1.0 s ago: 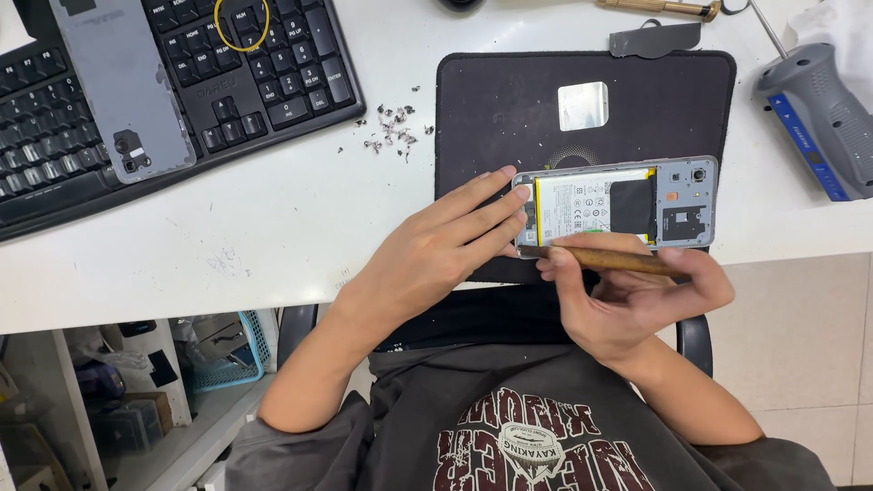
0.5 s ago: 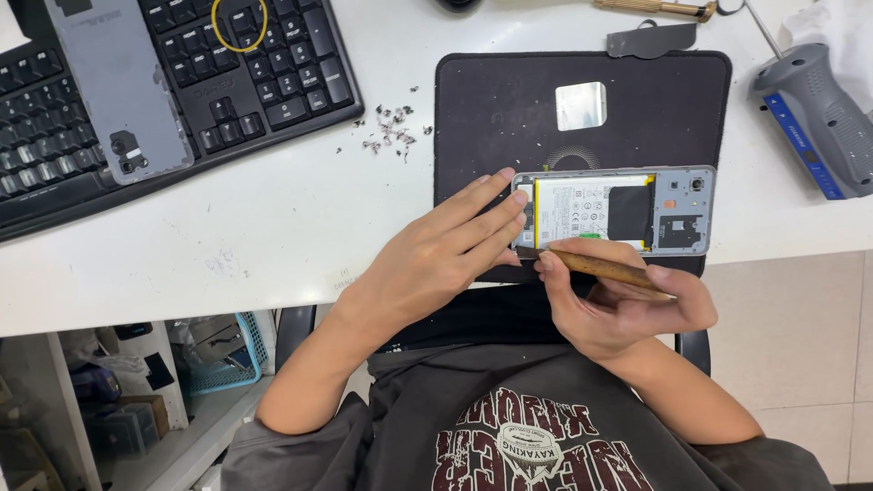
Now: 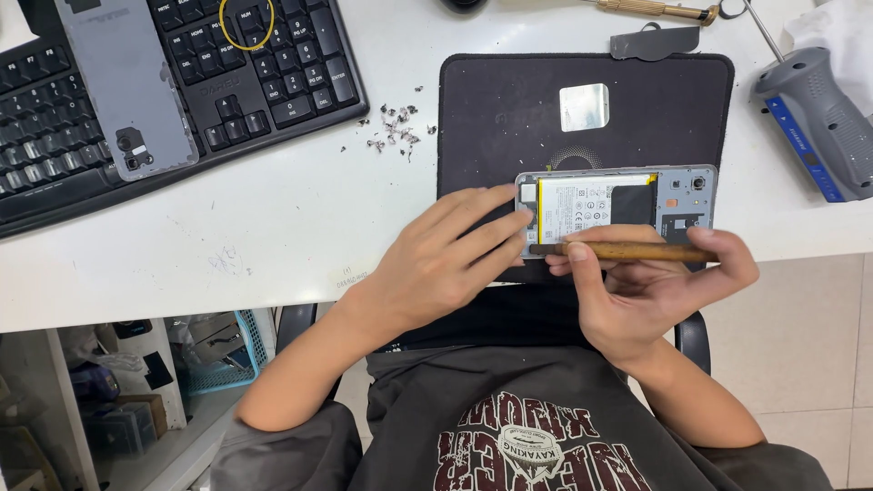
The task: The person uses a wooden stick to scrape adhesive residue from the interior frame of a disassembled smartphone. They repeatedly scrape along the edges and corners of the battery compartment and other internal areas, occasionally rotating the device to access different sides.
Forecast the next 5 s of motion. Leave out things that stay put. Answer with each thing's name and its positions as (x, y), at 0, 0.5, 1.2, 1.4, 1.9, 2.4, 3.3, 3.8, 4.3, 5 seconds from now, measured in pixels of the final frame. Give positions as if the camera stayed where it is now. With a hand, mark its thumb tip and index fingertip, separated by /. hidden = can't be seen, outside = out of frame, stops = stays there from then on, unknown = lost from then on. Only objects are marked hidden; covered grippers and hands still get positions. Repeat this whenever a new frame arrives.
opened smartphone: (615, 213) (610, 199) (611, 204) (612, 204) (612, 205) (611, 206) (611, 208) (611, 208) (613, 207) (571, 216)
wooden-handled scraper: (625, 251) (639, 237) (647, 235) (648, 236) (649, 240) (647, 249) (656, 268) (661, 274) outside (842, 201)
left hand: (518, 262)/(515, 234) (514, 275)/(527, 259) (516, 259)/(514, 245) (511, 253)/(511, 240) (454, 244)/(446, 241) (494, 250)/(489, 238) (390, 168)/(369, 172) (386, 148)/(363, 154) (372, 150)/(373, 123) (567, 288)/(530, 195)
right hand: (581, 240)/(673, 225) (592, 225)/(685, 205) (596, 226)/(683, 200) (596, 225)/(683, 199) (599, 226)/(685, 200) (603, 225)/(689, 201) (603, 229)/(687, 205) (611, 231)/(695, 202) (856, 182)/(844, 177) (753, 121)/(799, 90)

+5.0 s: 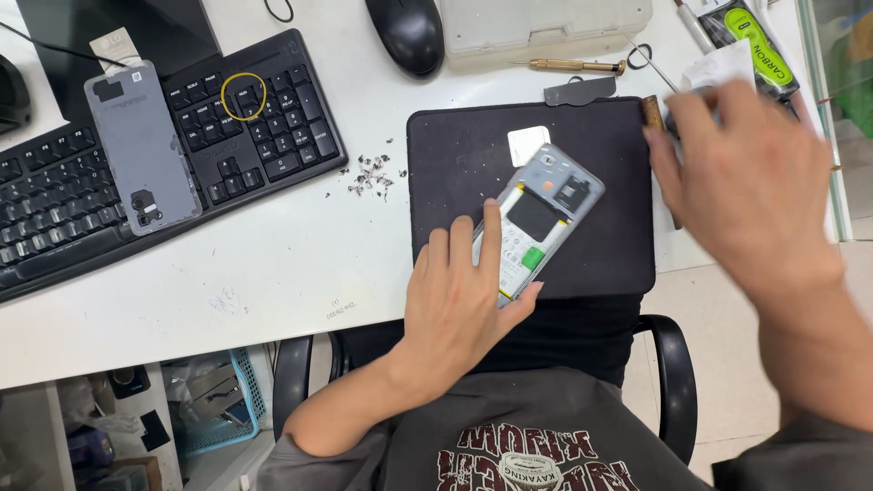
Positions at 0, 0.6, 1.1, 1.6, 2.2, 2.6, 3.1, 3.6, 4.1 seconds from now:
opened smartphone: (532, 228) (503, 208) (491, 216) (494, 216) (530, 212) (537, 221) (534, 227) stops
small silver metal plate: (528, 145) (528, 145) (528, 145) (586, 151) (593, 152) (593, 152) (593, 152) hidden hidden
gold precision screwdriver: (572, 65) (572, 65) (572, 65) (572, 65) (572, 65) (581, 68) (573, 76) (535, 104) (518, 124)
left hand: (532, 287)/(489, 204) (552, 268)/(492, 202) (520, 292)/(460, 219) (521, 318)/(459, 218) (534, 322)/(503, 214) (532, 327)/(504, 220) (534, 287)/(500, 222) (525, 281)/(502, 240) (525, 275)/(513, 241)
right hand: (652, 135)/(677, 109) (489, 46)/outside (538, 44)/(533, 12) (598, 206)/(580, 162) (649, 88)/(644, 79) (616, 68)/(623, 58) (583, 51)/(587, 57) (505, 135)/(525, 44) (492, 152)/(498, 73)

